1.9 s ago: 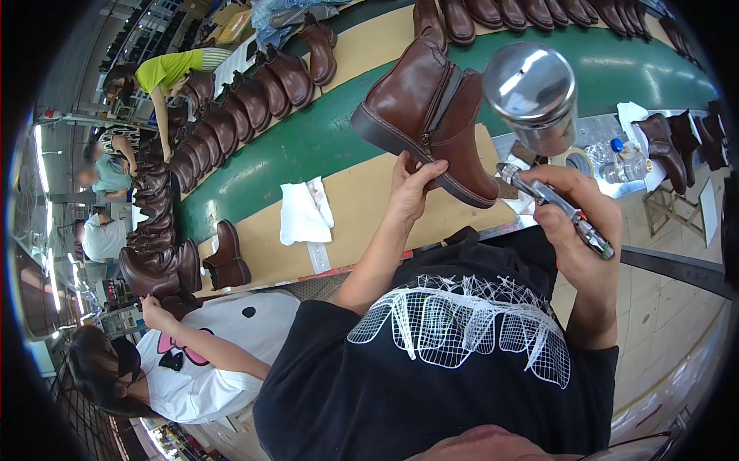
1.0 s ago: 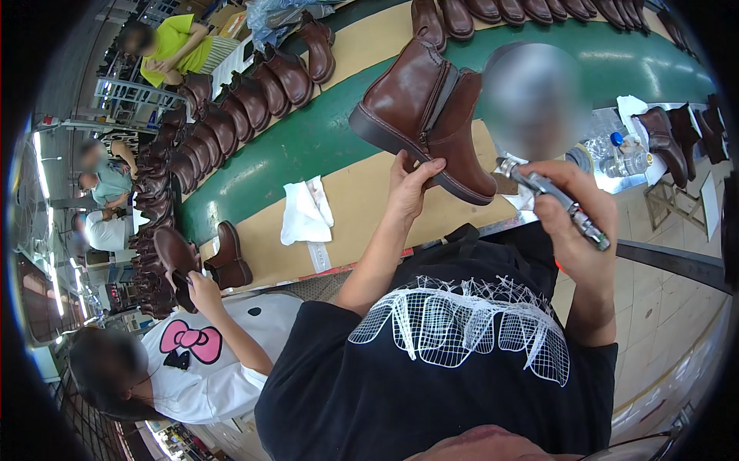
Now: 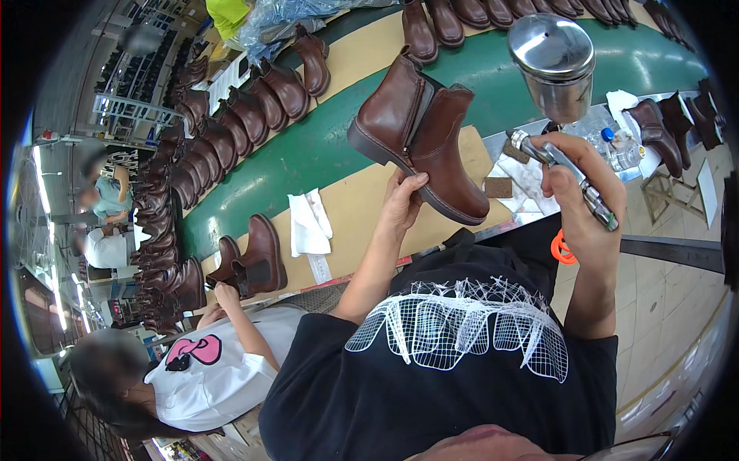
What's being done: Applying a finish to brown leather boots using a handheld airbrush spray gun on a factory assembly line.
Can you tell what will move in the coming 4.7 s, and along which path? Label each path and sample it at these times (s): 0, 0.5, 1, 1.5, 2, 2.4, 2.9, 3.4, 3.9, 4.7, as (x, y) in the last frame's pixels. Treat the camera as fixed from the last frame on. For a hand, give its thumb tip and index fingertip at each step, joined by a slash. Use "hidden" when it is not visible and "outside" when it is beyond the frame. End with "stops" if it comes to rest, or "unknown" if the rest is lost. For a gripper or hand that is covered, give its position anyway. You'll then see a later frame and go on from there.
metal spray gun with cup: (557, 121) (565, 126) (541, 122) (528, 156) (515, 186) (534, 182) (555, 167) (567, 130) (549, 148) (526, 167)
brown leather ankle boot: (418, 136) (415, 151) (415, 163) (413, 160) (406, 161) (410, 161) (414, 168) (416, 171) (407, 163) (408, 156)
left hand: (424, 174)/(424, 157) (392, 161)/(427, 155) (397, 174)/(429, 156) (389, 163)/(444, 158) (383, 163)/(439, 155) (382, 167)/(439, 161) (386, 175)/(438, 167) (393, 179)/(438, 169) (382, 167)/(441, 171) (385, 167)/(427, 151)
right hand: (548, 170)/(543, 147) (560, 163)/(552, 145) (532, 162)/(528, 141) (523, 207)/(526, 183) (507, 240)/(511, 216) (528, 226)/(526, 208) (546, 210)/(544, 189) (561, 169)/(552, 152) (542, 184)/(538, 165) (514, 231)/(518, 195)

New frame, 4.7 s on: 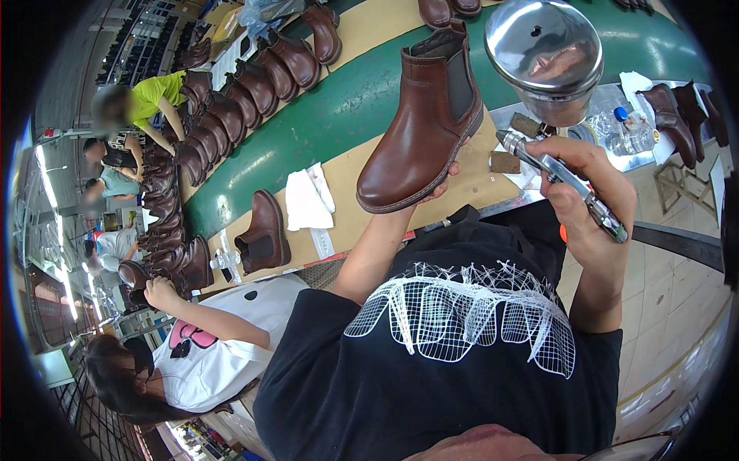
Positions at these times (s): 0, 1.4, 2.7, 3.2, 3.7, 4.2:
metal spray gun with cup: (550, 124) (568, 119) (564, 122) (563, 126) (532, 146) (518, 150)
brown leather ankle boot: (425, 121) (433, 126) (430, 110) (416, 103) (400, 91) (399, 93)
left hand: (401, 131)/(444, 117) (409, 135)/(456, 132) (415, 138)/(435, 127) (416, 139)/(416, 118) (418, 141)/(401, 121) (415, 140)/(399, 122)
right hand: (539, 189)/(542, 154) (554, 177)/(551, 148) (550, 172)/(547, 146) (544, 177)/(543, 155) (514, 200)/(518, 174) (505, 203)/(510, 179)

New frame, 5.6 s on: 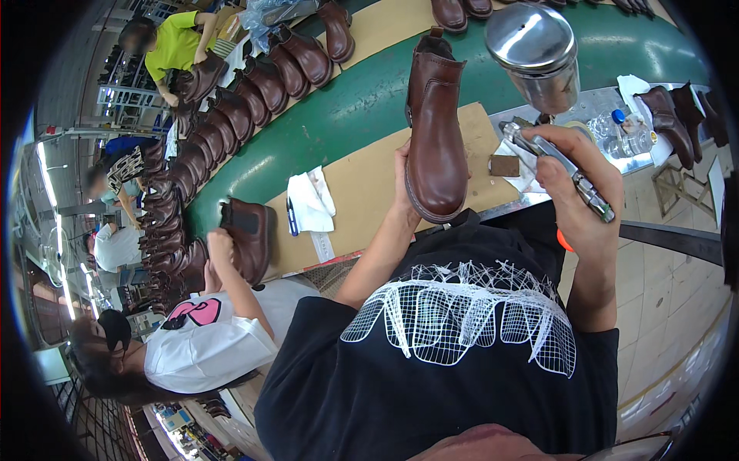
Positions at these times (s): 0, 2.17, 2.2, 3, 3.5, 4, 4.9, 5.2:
metal spray gun with cup: (546, 113) (559, 154) (563, 152) (555, 127) (548, 114) (536, 120) (515, 110) (523, 121)
brown leather ankle boot: (436, 129) (422, 129) (423, 128) (421, 90) (417, 2) (421, 9) stops
brown leather ankle boot: (336, 31) (336, 31) (336, 31) (336, 31) (336, 31) (336, 31) (344, 18) outside
left hand: (406, 140)/(449, 135) (388, 137)/(436, 130) (388, 137)/(436, 129) (412, 108)/(434, 101) (422, 24)/(431, 28) (424, 41)/(428, 56) (355, 32)/(361, 41) (332, 30)/(344, 32)
right hand: (537, 163)/(535, 137) (553, 203)/(548, 178) (555, 200)/(550, 175) (558, 157)/(545, 146) (548, 142)/(539, 133) (539, 144)/(530, 138) (516, 135)/(510, 128) (527, 146)/(516, 139)

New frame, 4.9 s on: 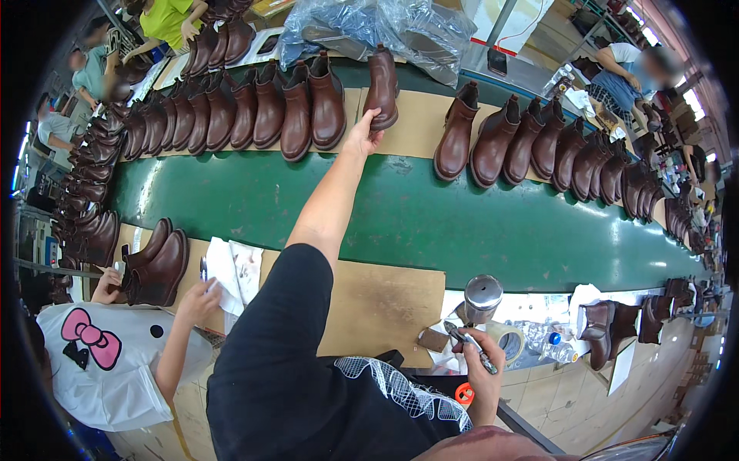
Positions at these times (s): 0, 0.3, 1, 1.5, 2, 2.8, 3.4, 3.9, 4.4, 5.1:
metal spray gun with cup: (477, 323) (477, 344) (527, 408) (536, 422) (511, 429) (465, 425) (471, 415) (504, 420) (526, 414) (502, 421)
brown leather ankle boot: (381, 90) (390, 77) (410, 263) (410, 289) (412, 289) (401, 288) (399, 291) (396, 305) (396, 308) (376, 316)
left hand: (380, 109)/(377, 120) (364, 119)/(373, 123) (401, 334)/(405, 276) (402, 356)/(402, 317) (404, 356)/(400, 313) (402, 360)/(395, 309) (397, 365)/(396, 312) (391, 373)/(396, 325) (367, 359)/(385, 318) (329, 303)/(377, 325)
right hand: (464, 345)/(462, 334) (467, 366)/(461, 354) (497, 435)/(498, 413) (503, 449)/(510, 420) (472, 455)/(482, 433) (430, 452)/(444, 436) (443, 439)/(450, 426) (475, 440)/(481, 423) (497, 432)/(502, 413) (474, 439)/(480, 423)

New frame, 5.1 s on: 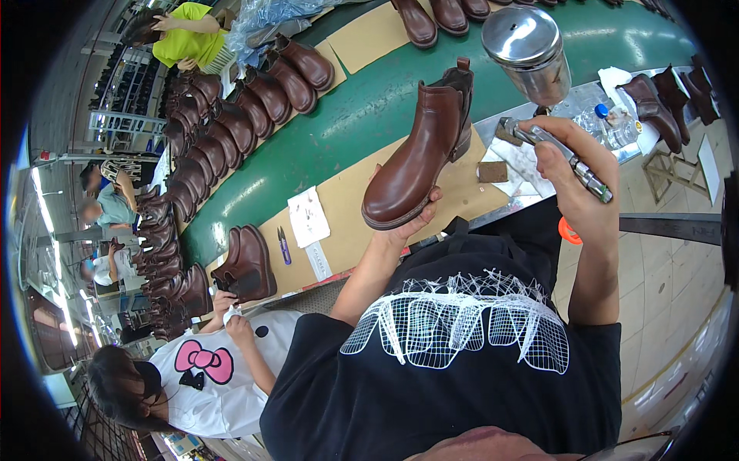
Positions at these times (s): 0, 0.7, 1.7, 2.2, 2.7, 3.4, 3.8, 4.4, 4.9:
metal spray gun with cup: (543, 108) (534, 150) (540, 155) (563, 114) (501, 142) (479, 153) (521, 128) (516, 134) (520, 136)
brown leather ankle boot: (420, 152) (423, 148) (422, 165) (411, 166) (383, 139) (381, 143) (393, 148) (402, 155) (406, 162)
left hand: (379, 167)/(428, 162) (402, 177)/(426, 178) (410, 195)/(428, 199) (378, 186)/(427, 175) (408, 193)/(397, 157) (417, 203)/(390, 159) (409, 210)/(402, 170) (393, 207)/(408, 170) (377, 200)/(414, 168)
right hand: (537, 147)/(530, 130) (525, 195)/(525, 175) (532, 205)/(530, 183) (561, 151)/(547, 137) (506, 192)/(496, 168) (482, 206)/(480, 183) (518, 175)/(512, 154) (510, 183)/(509, 162) (515, 183)/(512, 163)

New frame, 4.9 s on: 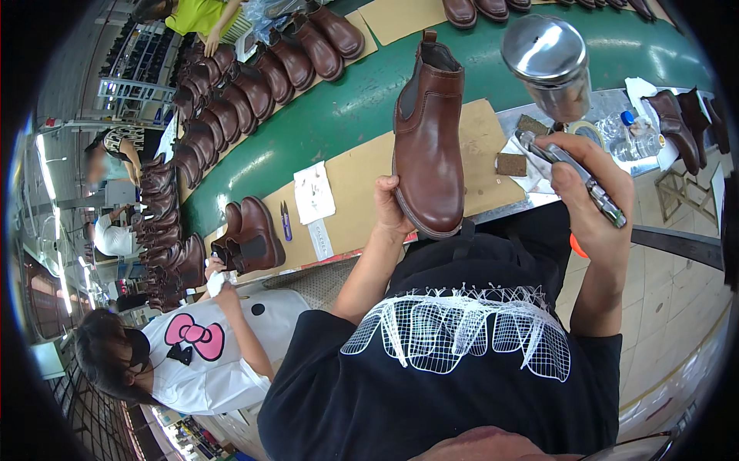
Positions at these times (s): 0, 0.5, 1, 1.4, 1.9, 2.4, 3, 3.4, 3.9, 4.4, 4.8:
metal spray gun with cup: (559, 121) (556, 128) (548, 144) (541, 143) (574, 127) (577, 126) (570, 125) (556, 118) (563, 133) (590, 121) (561, 85)
brown leather ankle boot: (430, 138) (428, 143) (430, 140) (432, 131) (427, 78) (424, 3) stops
brown leather ankle boot: (338, 32) (338, 32) (338, 32) (338, 32) (338, 32) (338, 32) (341, 31) (342, 22) (318, 16) (417, 108) (427, 128)
left hand: (394, 176)/(435, 149) (380, 158)/(440, 147) (387, 155)/(440, 151) (395, 152)/(440, 150) (387, 103)/(428, 92) (428, 26)/(440, 36) (346, 56)/(362, 63) (354, 31)/(363, 38) (305, 54)/(347, 28) (438, 153)/(430, 128) (455, 185)/(437, 150)
right hand: (550, 169)/(547, 149) (551, 182)/(551, 155) (543, 202)/(547, 174) (540, 205)/(544, 178) (573, 167)/(567, 151) (581, 152)/(572, 147) (568, 154)/(560, 147) (558, 150)/(550, 141) (567, 167)/(554, 157) (584, 173)/(571, 150) (556, 153)/(550, 121)

